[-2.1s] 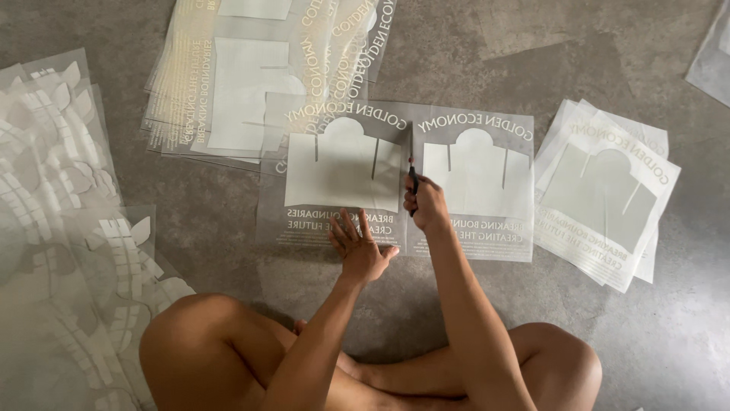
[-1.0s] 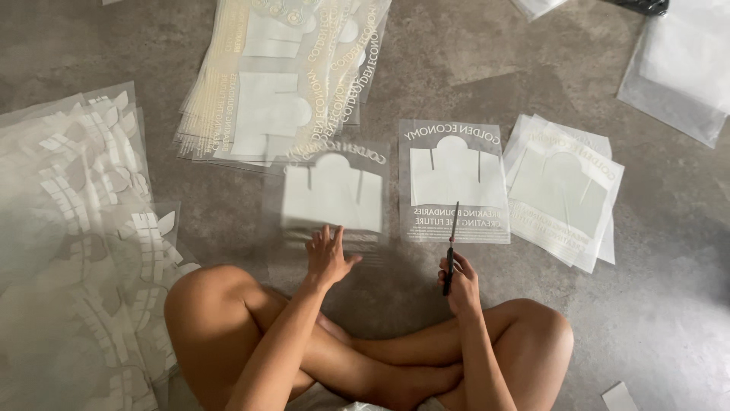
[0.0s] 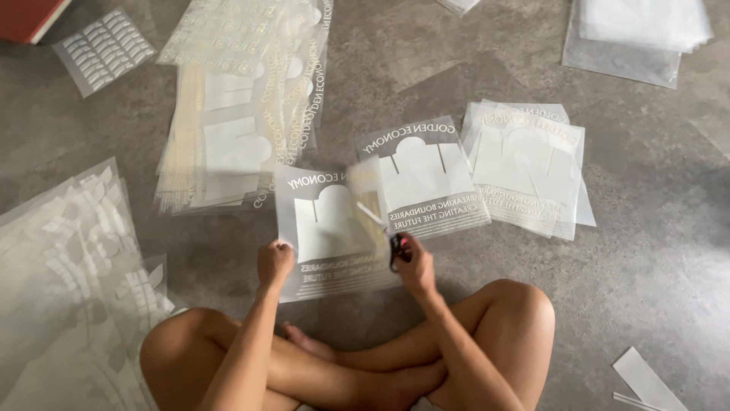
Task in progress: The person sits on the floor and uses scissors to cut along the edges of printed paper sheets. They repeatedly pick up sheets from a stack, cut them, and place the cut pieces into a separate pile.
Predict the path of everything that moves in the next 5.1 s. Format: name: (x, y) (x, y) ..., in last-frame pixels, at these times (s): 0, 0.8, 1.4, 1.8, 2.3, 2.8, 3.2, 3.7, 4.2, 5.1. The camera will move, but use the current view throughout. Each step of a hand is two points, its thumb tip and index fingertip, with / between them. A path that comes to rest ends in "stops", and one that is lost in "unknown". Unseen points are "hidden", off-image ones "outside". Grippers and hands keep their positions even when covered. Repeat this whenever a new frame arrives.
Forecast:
scissors with black and red handles: (390, 236) (493, 193) (552, 171) (595, 191) (584, 183) (462, 172) (395, 225) (395, 237) (423, 255) (402, 268)
clear Golden Economy printed sheet: (334, 228) (427, 182) (496, 129) (520, 168) (528, 173) stops
clear Golden Economy printed sheet: (425, 177) (421, 170) (502, 153) (511, 170) hidden hidden hidden hidden hidden hidden
clear Golden Economy printed sheet: (233, 154) (233, 154) (233, 154) (233, 154) (233, 154) (233, 154) (244, 165) (338, 213) (337, 200) (339, 200)
clear Golden Economy printed sheet: hidden hidden hidden hidden hidden (239, 81) (228, 87) (243, 159) (226, 226) (230, 230)
left hand: (284, 251)/(288, 249) (408, 198)/(387, 203) (458, 140)/(453, 118) (467, 184)/(448, 167) (444, 179)/(432, 168) (272, 205)/(245, 190) (273, 216)/(246, 203) (322, 250)/(313, 225) (347, 249)/(323, 229) (388, 226)/(373, 223)
right hand: (396, 259)/(400, 235) (489, 210)/(500, 196) (539, 190)/(554, 175) (587, 214)/(602, 199) (573, 204)/(591, 192) (452, 192)/(464, 177) (387, 246)/(398, 228) (398, 260)/(404, 238) (417, 266)/(423, 261) (401, 277)/(397, 282)

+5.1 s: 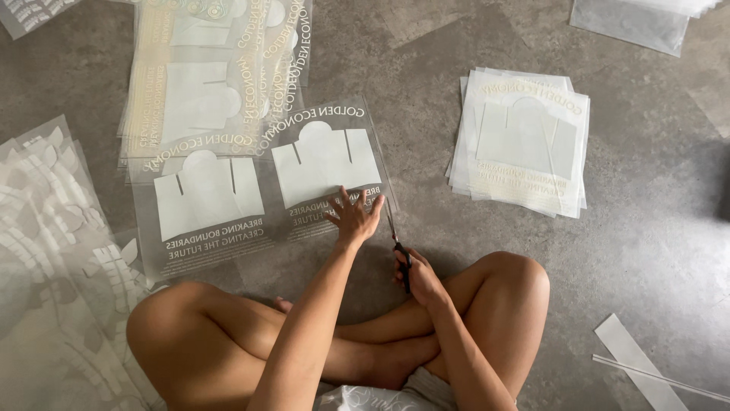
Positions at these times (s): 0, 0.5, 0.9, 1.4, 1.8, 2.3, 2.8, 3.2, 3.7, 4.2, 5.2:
scissors with black and red handles: (397, 241) (401, 245) (398, 241) (396, 234) (397, 235) (400, 234) (398, 236) (398, 234) (397, 222) (394, 199) (394, 175)
clear Golden Economy printed sheet: (326, 167) (324, 169) (331, 160) (331, 150) (332, 150) (331, 150) (332, 151) (333, 150) (336, 148) stops
clear Golden Economy printed sheet: (208, 201) (205, 200) (210, 178) (212, 161) (211, 163) (211, 162) (211, 163) (212, 156) (214, 151) (214, 144) (217, 139)
left hand: (381, 196)/(364, 192) (386, 214)/(355, 191) (388, 217)/(359, 188) (390, 204)/(359, 179) (392, 204)/(360, 176) (392, 210)/(361, 176) (390, 211)/(392, 208) stops
right hand: (396, 250)/(391, 255) (397, 253)/(396, 255) (394, 253)/(395, 254) (390, 247)/(391, 247) (391, 247)/(393, 245) (394, 246)/(395, 244) (394, 250)/(395, 248) (392, 248)/(394, 245) (390, 234)/(393, 231) (386, 210)/(390, 209) (387, 186)/(389, 188)

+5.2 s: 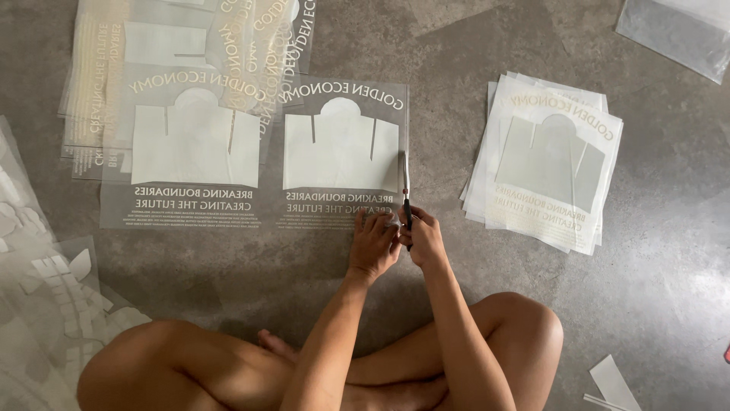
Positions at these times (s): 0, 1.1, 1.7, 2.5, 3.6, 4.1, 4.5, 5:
scissors with black and red handles: (406, 196) (407, 141) (425, 104) (555, 257) (394, 305) (374, 281) (372, 272) (371, 270)
clear Golden Economy printed sheet: (341, 154) (341, 153) (341, 152) (331, 162) (419, 154) (413, 162) (413, 157) (413, 154)
clear Golden Economy printed sheet: (195, 150) (196, 143) (195, 141) (178, 163) (281, 188) (273, 196) (275, 187) (276, 182)
thin clear film strip: hidden (403, 159) (403, 159) (530, 274) hidden hidden hidden hidden
left hand: (395, 234)/(396, 232) (396, 233)/(395, 229) (394, 231)/(394, 228) (316, 219)/(313, 209) (329, 227)/(316, 215) (338, 227)/(314, 212) (355, 233)/(315, 205) (356, 227)/(317, 202)
right hand: (398, 209)/(399, 209) (398, 155)/(399, 153) (410, 123)/(422, 118) (537, 254)/(558, 242) (392, 310)/(391, 320) (371, 292)/(366, 287) (368, 288)/(367, 280) (366, 288)/(365, 277)

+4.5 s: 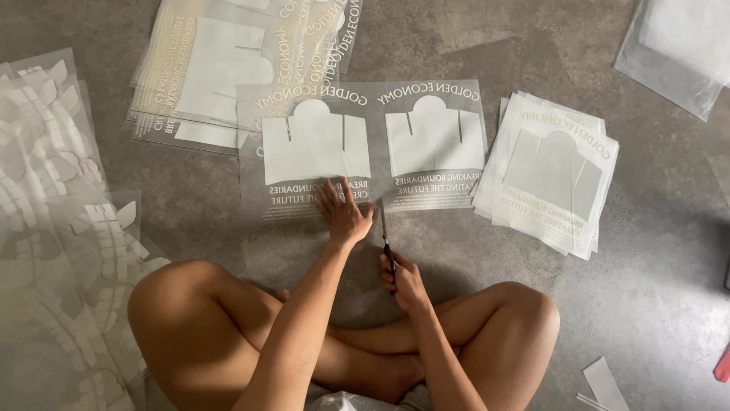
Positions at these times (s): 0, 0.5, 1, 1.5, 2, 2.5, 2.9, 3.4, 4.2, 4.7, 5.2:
scissors with black and red handles: (387, 244) (386, 242) (385, 241) (384, 238) (383, 234) (383, 216) (382, 192) (382, 141) (398, 169) (358, 225) (432, 232)
clear Golden Economy printed sheet: (433, 144) (433, 143) (437, 148) (437, 147) (436, 145) (435, 146) (435, 144) (435, 140) (407, 188) stops
clear Golden Economy printed sheet: (315, 152) (314, 150) (318, 150) (317, 148) (315, 148) (316, 148) (314, 144) (315, 137) (317, 143) (300, 178) (290, 191)
left hand: (374, 209)/(342, 180) (375, 204)/(342, 180) (377, 210)/(344, 180) (375, 207)/(344, 180) (377, 207)/(344, 180) (377, 209)/(345, 180) (376, 207)/(344, 179) (377, 207)/(346, 179) (379, 211)/(346, 182) (288, 214)/(233, 191) (259, 201)/(247, 183)
right hand: (383, 256)/(381, 252) (381, 255)/(380, 249) (380, 257)/(384, 247) (378, 253)/(383, 245) (377, 248)/(382, 239) (379, 230)/(384, 222) (378, 203)/(383, 198) (376, 152)/(381, 147) (392, 178)/(398, 162) (367, 250)/(368, 227) (431, 258)/(438, 240)

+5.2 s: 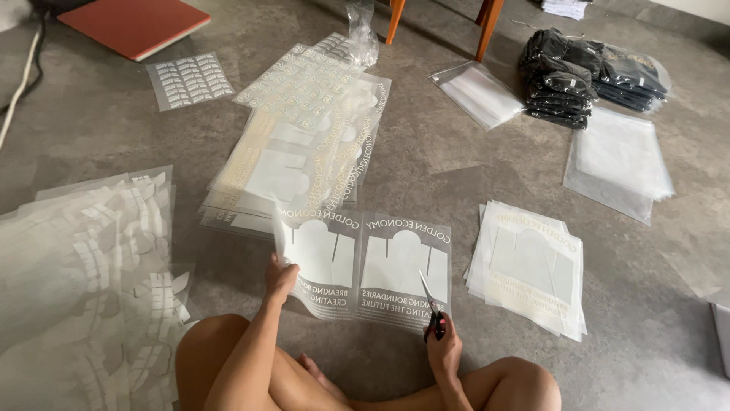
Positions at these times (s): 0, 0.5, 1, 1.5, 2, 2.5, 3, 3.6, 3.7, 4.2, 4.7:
scissors with black and red handles: (432, 306) (426, 308) (462, 312) (462, 308) (457, 306) (464, 308) (449, 308) (452, 307) (450, 307) (584, 277) (607, 294)
clear Golden Economy printed sheet: (405, 269) (405, 269) (410, 270) (410, 276) (404, 272) (407, 272) (407, 273) (438, 270) (457, 248) (546, 254) (533, 278)
clear Golden Economy printed sheet: (319, 260) (362, 203) (410, 266) (409, 274) (410, 271) (414, 271) (413, 272) (450, 250) (472, 241) (560, 250) (542, 275)
left hand: (294, 269)/(285, 257) (388, 251)/(391, 230) (384, 287)/(361, 264) (367, 305)/(337, 285) (370, 304)/(354, 292) (374, 309)/(354, 290) (391, 289)/(361, 277) (456, 264)/(455, 245) (475, 270)/(478, 251) (570, 254)/(577, 245) (503, 284)/(485, 266)
right hand: (433, 329)/(439, 314) (418, 313)/(418, 315) (450, 319)/(456, 316) (457, 325)/(467, 318) (455, 324)/(464, 312) (453, 327)/(468, 317) (445, 330)/(456, 317) (436, 316)/(450, 314) (440, 304)/(441, 307) (571, 267)/(569, 272) (585, 300)/(601, 301)

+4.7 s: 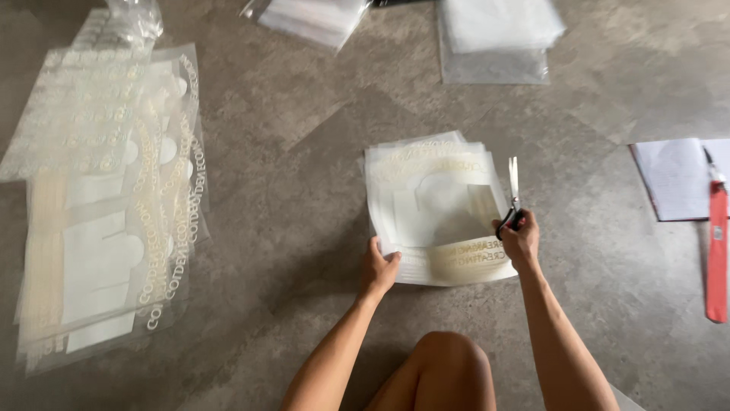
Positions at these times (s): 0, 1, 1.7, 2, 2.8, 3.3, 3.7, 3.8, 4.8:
scissors with black and red handles: (514, 203) (372, 308) (374, 310) (363, 314) (363, 315) (346, 362) (337, 373) (336, 374) (330, 384)
clear sheet with two Golden Economy prints: (99, 242) (99, 242) (91, 249) (120, 263) (208, 322) (183, 333) (180, 330) (181, 327) (184, 325)
left hand: (400, 254)/(377, 238) (167, 315)/(126, 295) (173, 315)/(153, 308) (195, 323)/(162, 312) (258, 377)/(236, 349) (293, 344)/(258, 326) (320, 332)/(277, 310) (308, 330)/(277, 311) (318, 329)/(323, 334)
right hand: (494, 221)/(512, 214) (379, 337)/(383, 307) (381, 334)/(383, 306) (369, 341)/(373, 312) (366, 343)/(375, 316) (348, 369)/(341, 367) (337, 381)/(332, 376) (335, 381)/(332, 384) (330, 389)/(333, 399)

